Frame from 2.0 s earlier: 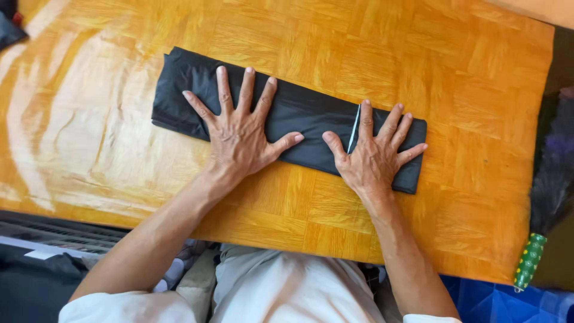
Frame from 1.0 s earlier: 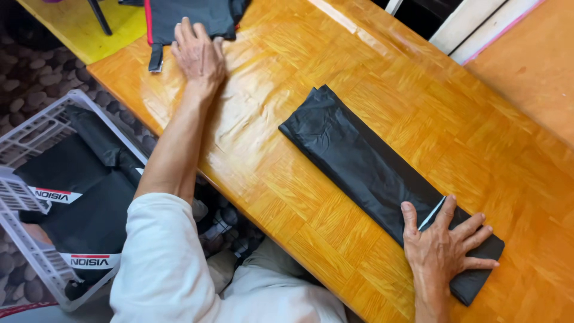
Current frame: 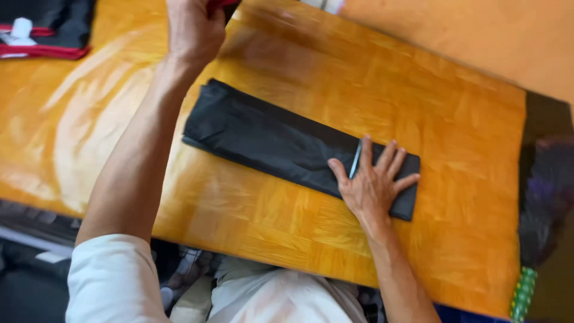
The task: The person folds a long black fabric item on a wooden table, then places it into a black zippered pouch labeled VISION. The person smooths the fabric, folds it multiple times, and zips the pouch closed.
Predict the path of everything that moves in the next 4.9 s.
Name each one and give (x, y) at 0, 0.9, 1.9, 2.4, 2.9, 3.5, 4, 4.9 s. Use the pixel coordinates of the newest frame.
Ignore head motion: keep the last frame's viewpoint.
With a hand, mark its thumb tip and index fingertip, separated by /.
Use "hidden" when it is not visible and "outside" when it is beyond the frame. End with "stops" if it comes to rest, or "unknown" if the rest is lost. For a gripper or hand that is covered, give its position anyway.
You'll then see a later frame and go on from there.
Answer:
long black folded fabric: (298, 151) (298, 151) (298, 151) (298, 151) (298, 151) (316, 140) (313, 141) (342, 140)
black VISION pouch with red zipper: (226, 7) (424, 104) (429, 109) (424, 110) (419, 113) stops
left hand: (244, 14)/(252, 4) (374, 128)/(384, 127) (379, 128)/(392, 129) (375, 127)/(389, 130) (376, 150)/(380, 152) (379, 170)/(373, 154) (378, 170)/(385, 148) (380, 169)/(385, 153)
right hand: (333, 163)/(368, 139) (345, 161)/(386, 147) (351, 160)/(387, 149) (352, 159)/(384, 149) (349, 166)/(379, 153) (451, 164)/(440, 166) (423, 160)/(419, 161) (395, 177)/(420, 158)

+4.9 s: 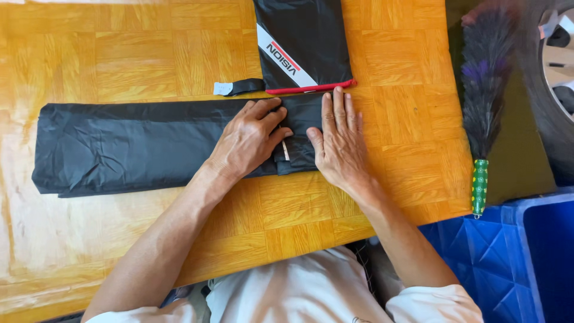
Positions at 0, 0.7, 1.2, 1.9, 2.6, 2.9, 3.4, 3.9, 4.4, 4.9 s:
long black folded fabric: (196, 144) (196, 144) (196, 144) (196, 144) (196, 144) (196, 144) (196, 144) (196, 144) (206, 136) (193, 136)
left hand: (290, 128)/(287, 108) (285, 126)/(285, 109) (276, 141)/(285, 113) (295, 140)/(301, 115) (288, 138)/(297, 110) (286, 138)/(293, 109) (295, 140)/(295, 107) (293, 146)/(291, 109) (292, 146)/(286, 111) (275, 144)/(279, 113)
right hand: (309, 128)/(325, 94) (284, 138)/(295, 100) (287, 139)/(291, 103) (302, 135)/(307, 99) (302, 122)/(310, 89) (297, 122)/(307, 87) (295, 128)/(303, 91) (292, 126)/(316, 82) (368, 122)/(353, 109) (284, 147)/(304, 128)

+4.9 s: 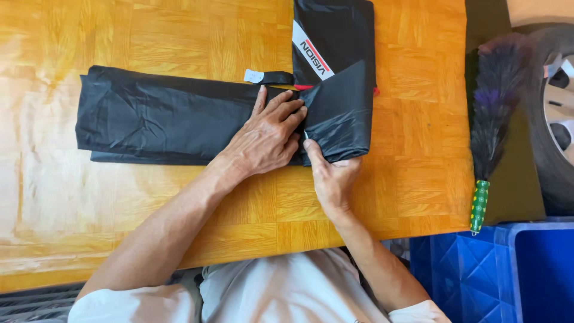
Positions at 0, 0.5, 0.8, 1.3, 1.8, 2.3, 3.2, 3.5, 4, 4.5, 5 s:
long black folded fabric: (224, 120) (210, 124) (202, 125) (252, 116) (248, 115) (248, 118) (247, 116) (246, 119) stops
left hand: (298, 139)/(306, 111) (287, 149)/(287, 127) (269, 165)/(255, 121) (290, 176)/(283, 124) (286, 153)/(288, 115) (285, 161)/(277, 115) (281, 159)/(279, 126) (283, 151)/(279, 118) (279, 152)/(276, 113) (280, 150)/(279, 116) (315, 64)/(291, 36)
right hand: (305, 144)/(327, 129) (299, 157)/(311, 106) (298, 160)/(290, 109) (327, 173)/(320, 119) (299, 154)/(306, 112) (287, 130)/(299, 95) (284, 130)/(310, 98) (328, 108)/(341, 91) (322, 93)/(329, 96) (282, 133)/(278, 105) (268, 148)/(282, 109)

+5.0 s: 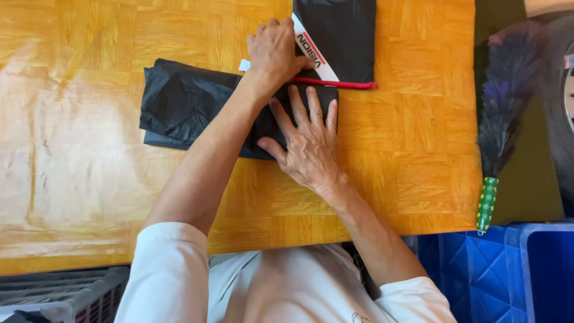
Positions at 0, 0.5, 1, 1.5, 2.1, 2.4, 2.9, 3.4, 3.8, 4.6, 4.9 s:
long black folded fabric: (240, 113) (241, 115) (240, 112) (238, 113) (241, 116) (249, 125) (245, 134) (249, 147) (243, 138) (240, 138) (245, 136)
black VISION pouch with red zipper: (334, 39) (308, 37) (306, 34) stops
left hand: (312, 58)/(287, 31) (277, 59)/(255, 39) (275, 55)/(256, 41) (272, 92)/(252, 84) (261, 103)/(264, 74) (264, 125)/(261, 92) (261, 123)/(269, 94) (270, 126)/(271, 109) (262, 108)/(264, 85) (268, 125)/(275, 86) (287, 141)/(286, 107)
right hand: (259, 140)/(274, 102) (260, 140)/(271, 101) (257, 138)/(266, 97) (259, 138)/(268, 99) (321, 93)/(327, 83) (334, 107)/(344, 83) (338, 102)/(365, 60) (342, 95)/(342, 90) (283, 157)/(336, 77) (261, 150)/(275, 96) (275, 157)/(291, 104)

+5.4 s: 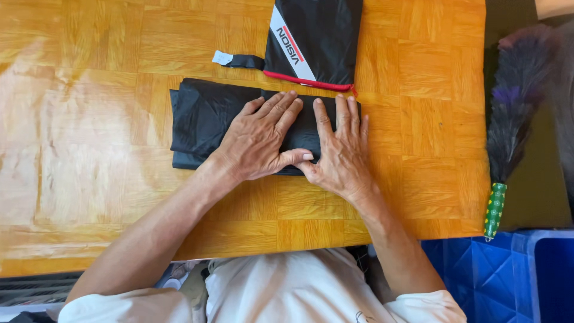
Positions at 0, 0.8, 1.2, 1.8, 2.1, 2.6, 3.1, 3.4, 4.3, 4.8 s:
long black folded fabric: (265, 128) (260, 131) (259, 133) (258, 130) (258, 132) (256, 132) (254, 130) (254, 130) (257, 132) (263, 128)
left hand: (312, 160)/(299, 105) (293, 176)/(275, 113) (275, 178)/(275, 148) (279, 177)/(284, 145) (277, 174)/(281, 147) (278, 177)/(277, 147) (276, 178)/(275, 145) (265, 168)/(246, 150) (214, 161)/(170, 160) (255, 125)/(228, 116)
right hand: (299, 162)/(317, 103) (278, 158)/(298, 100) (272, 161)/(281, 103) (283, 162)/(298, 87) (361, 87)/(347, 98) (332, 92)/(337, 101) (274, 142)/(266, 107) (275, 143)/(266, 110) (279, 140)/(267, 107) (270, 166)/(270, 104)

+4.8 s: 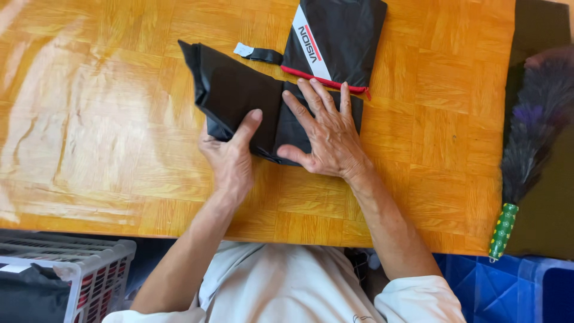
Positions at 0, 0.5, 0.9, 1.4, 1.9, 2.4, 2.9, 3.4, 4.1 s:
long black folded fabric: (274, 117) (276, 110) (268, 109) (264, 107) (272, 106) (289, 111) (298, 112) (320, 120) (354, 124)
left hand: (266, 111)/(241, 100) (274, 115)/(249, 95) (261, 98)/(241, 88) (253, 96)/(240, 87) (264, 125)/(250, 100) (264, 123)/(271, 80) (267, 129)/(281, 87) (294, 134)/(316, 108) (333, 139)/(338, 103)
right hand: (276, 154)/(283, 94) (276, 171)/(283, 90) (278, 137)/(282, 88) (276, 120)/(267, 95) (279, 119)/(269, 96) (270, 127)/(274, 100) (299, 179)/(312, 110) (303, 179)/(381, 82) (385, 140)/(406, 127)

